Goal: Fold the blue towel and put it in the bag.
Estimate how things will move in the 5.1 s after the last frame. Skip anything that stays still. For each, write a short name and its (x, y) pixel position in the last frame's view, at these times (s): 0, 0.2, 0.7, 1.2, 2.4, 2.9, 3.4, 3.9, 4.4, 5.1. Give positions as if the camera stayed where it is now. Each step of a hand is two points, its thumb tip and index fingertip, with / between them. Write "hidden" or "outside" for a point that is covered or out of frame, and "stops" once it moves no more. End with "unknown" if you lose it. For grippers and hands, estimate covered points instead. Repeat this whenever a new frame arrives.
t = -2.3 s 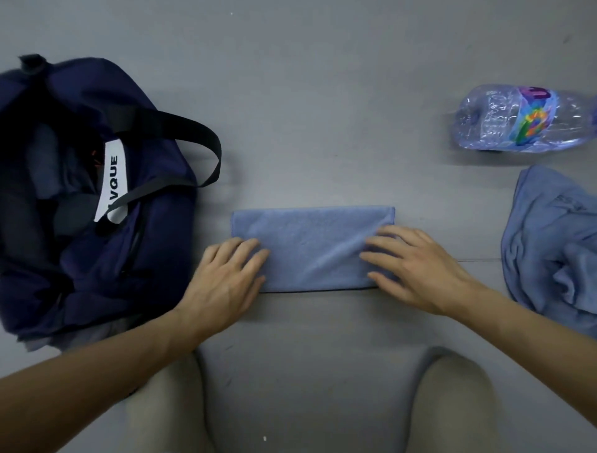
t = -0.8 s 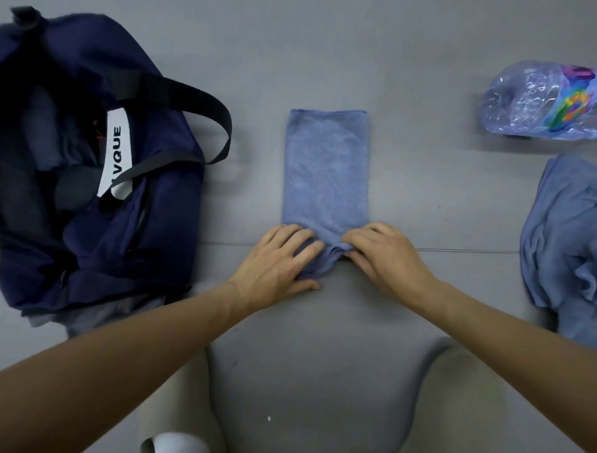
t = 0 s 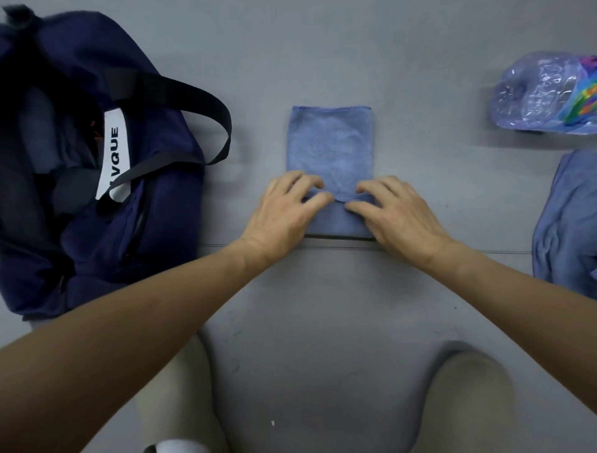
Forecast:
blue towel: (330, 173) (330, 172) (329, 179) (326, 184) (315, 184) (58, 84) (47, 121) (61, 125) (51, 124) (47, 124)
navy duffel bag: (98, 168) (98, 168) (98, 168) (98, 168) (98, 168) (98, 168) (98, 168) (142, 195) (167, 196) (153, 165)
left hand: (306, 205)/(321, 194) (319, 222)/(325, 202) (306, 211)/(303, 202) (305, 206)/(316, 189) (319, 181)/(319, 149) (57, 89)/(42, 32) outside outside outside (227, 94)/outside
right hand: (368, 211)/(354, 198) (354, 241)/(356, 199) (356, 211)/(348, 188) (344, 219)/(344, 185) (319, 193)/(318, 155) (97, 117)/(22, 17) (75, 133)/(37, 88) (70, 142)/(56, 91) (56, 152)/(55, 97) (282, 110)/(283, 40)

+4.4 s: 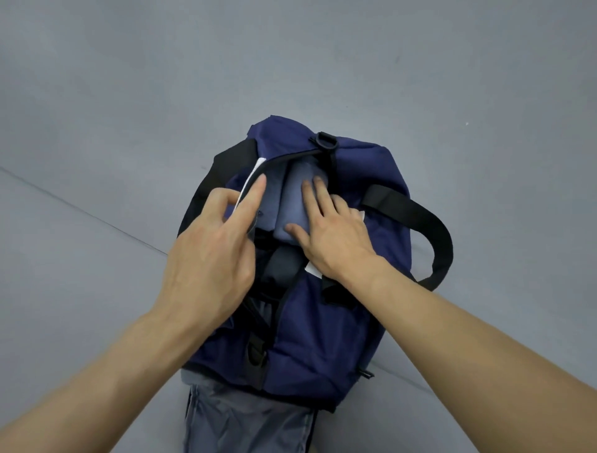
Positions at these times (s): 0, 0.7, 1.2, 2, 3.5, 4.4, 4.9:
navy duffel bag: (294, 262) (270, 226) stops
left hand: (240, 236)/(257, 179) outside unknown
right hand: (289, 221)/(310, 178) outside unknown

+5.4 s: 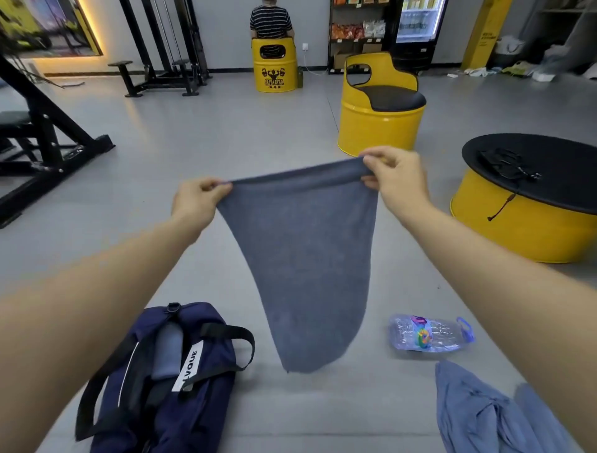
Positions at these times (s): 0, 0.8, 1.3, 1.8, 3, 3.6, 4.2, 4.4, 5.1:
blue towel: (306, 257) (303, 316) (309, 365) (309, 373) (311, 369) (311, 373) (312, 406) (313, 409) (316, 436)
left hand: (230, 187)/(230, 189) (253, 344)/(254, 348) outside (292, 400)/(291, 370) (272, 288)/(272, 286) (267, 293)/(273, 288) (259, 392)/(262, 392) (250, 424)/(254, 423) outside/(275, 451)
right hand: (367, 159)/(360, 155) (377, 336)/(372, 336) (370, 452)/(367, 452) (341, 422)/(335, 397) (333, 287)/(333, 280) (348, 300)/(341, 295) (380, 401)/(366, 389) (387, 447)/(370, 432) outside

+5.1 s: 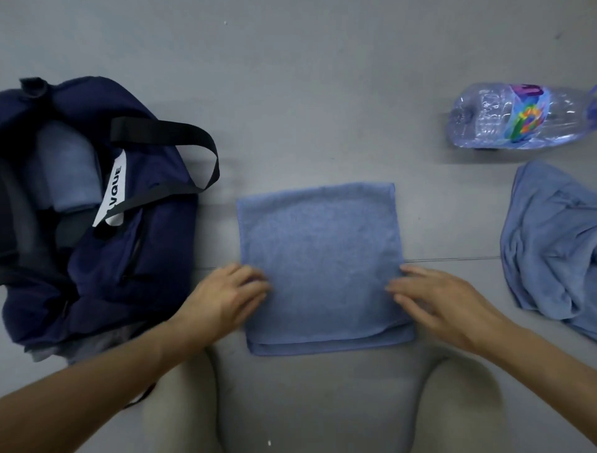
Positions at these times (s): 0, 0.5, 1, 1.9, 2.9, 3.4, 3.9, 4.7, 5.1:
blue towel: (324, 269) (327, 264) (324, 256) (325, 243) (317, 208) (318, 194) (318, 182) (313, 194) (315, 191)
left hand: (263, 293)/(267, 287) (289, 220)/(286, 185) (257, 195)/(269, 179) (254, 255)/(254, 253) (300, 203)/(320, 177) (309, 262)/(320, 236) (305, 226)/(299, 220) (303, 228)/(318, 213) (300, 243)/(309, 218)
right hand: (402, 295)/(388, 290) (353, 227)/(355, 191) (386, 181)/(372, 167) (413, 258)/(408, 253) (347, 274)/(342, 241) (352, 258)/(337, 244) (339, 244)/(342, 228) (339, 260)/(339, 216) (338, 240)/(335, 214)

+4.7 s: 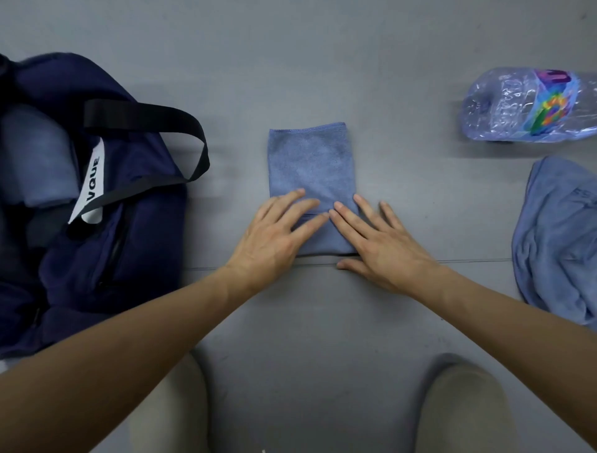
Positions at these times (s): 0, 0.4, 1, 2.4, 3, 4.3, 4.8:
blue towel: (312, 190) (314, 186) (319, 219) (320, 227) (315, 239) outside outside
navy duffel bag: (84, 201) (84, 201) (84, 201) (84, 201) (84, 201) (89, 211) (101, 210)
left hand: (301, 226)/(317, 211) (298, 242)/(307, 215) (306, 232)/(303, 215) (306, 222)/(290, 210) (308, 234)/(294, 196) outside outside
right hand: (339, 261)/(339, 214) (338, 240)/(335, 211) (343, 233)/(343, 201) (337, 222)/(335, 196) (324, 242)/(318, 202) outside outside

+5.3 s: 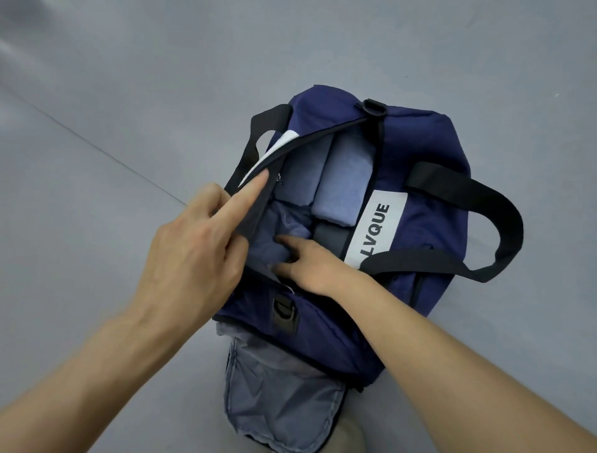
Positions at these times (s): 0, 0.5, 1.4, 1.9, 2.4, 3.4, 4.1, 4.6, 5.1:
blue towel: (278, 238) (297, 251) stops
navy duffel bag: (340, 234) (304, 200) stops
left hand: (230, 232)/(260, 170) (285, 232)/(280, 183) outside outside outside unknown
right hand: (269, 264)/(274, 232) (320, 249)/(315, 219) unknown

